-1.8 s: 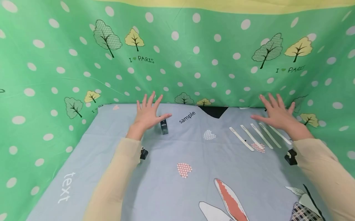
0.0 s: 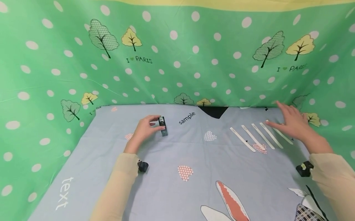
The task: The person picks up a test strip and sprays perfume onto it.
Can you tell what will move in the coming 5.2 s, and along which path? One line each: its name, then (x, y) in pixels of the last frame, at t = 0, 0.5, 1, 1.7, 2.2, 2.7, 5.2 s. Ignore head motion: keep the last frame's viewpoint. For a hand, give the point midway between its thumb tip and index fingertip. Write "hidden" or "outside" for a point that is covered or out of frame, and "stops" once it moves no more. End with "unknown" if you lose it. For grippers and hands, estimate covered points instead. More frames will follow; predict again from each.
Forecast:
right hand: (272, 110) (281, 114) (290, 120) (295, 132) (297, 139) (296, 142) unknown

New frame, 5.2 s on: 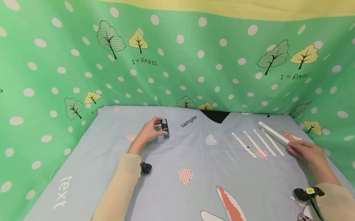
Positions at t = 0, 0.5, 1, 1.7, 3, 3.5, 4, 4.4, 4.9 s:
dark glass perfume bottle: (165, 128) (165, 128) (165, 128) (166, 128) (168, 129) (168, 126) (170, 124) stops
white paper test strip: hidden (268, 129) (264, 128) hidden (243, 125) (236, 124) (229, 122) (224, 121) (219, 120)
left hand: (162, 125) (162, 125) (162, 125) (162, 125) (166, 126) (167, 124) (170, 120) (170, 117) (171, 115)

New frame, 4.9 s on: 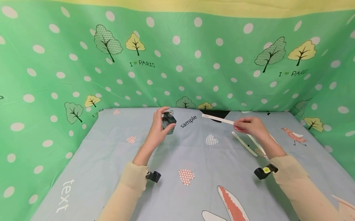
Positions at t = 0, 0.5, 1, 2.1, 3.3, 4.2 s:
dark glass perfume bottle: (169, 122) (170, 123) (172, 124) (167, 125) (162, 123) (159, 123)
white paper test strip: (218, 119) (213, 117) (207, 116) (205, 114) (210, 113) (209, 112)
left hand: (170, 115) (172, 117) (174, 119) (170, 119) (164, 118) (162, 119)
right hand: (234, 123) (229, 121) (223, 120) (220, 119) (223, 116) (220, 117)

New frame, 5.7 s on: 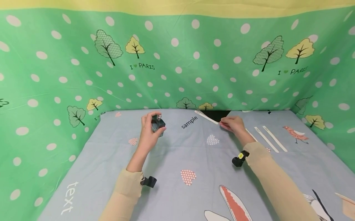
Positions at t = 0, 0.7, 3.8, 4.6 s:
right hand: (220, 120) (229, 117) (287, 142) unknown

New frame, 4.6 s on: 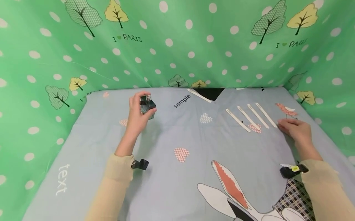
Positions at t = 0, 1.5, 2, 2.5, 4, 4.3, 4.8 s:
dark glass perfume bottle: (148, 107) (145, 107) (147, 106) (151, 107) (160, 109) (162, 109) (164, 110)
white paper test strip: (266, 115) hidden (266, 103) (258, 98) (237, 99) (234, 99) (230, 99)
left hand: (150, 101) (147, 101) (149, 101) (152, 101) (163, 104) (165, 105) (167, 105)

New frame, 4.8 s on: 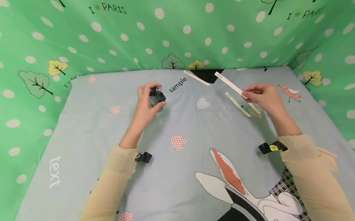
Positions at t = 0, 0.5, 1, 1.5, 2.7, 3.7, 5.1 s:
white paper test strip: (230, 85) (218, 86) (210, 86) (206, 87) (198, 92) (199, 88) (195, 83)
left hand: (160, 94) (163, 94) (164, 95) (166, 95) (165, 97) (158, 93) (153, 95)
right hand: (242, 92) (231, 93) (223, 92) (218, 93) (211, 98) (211, 94) (204, 87)

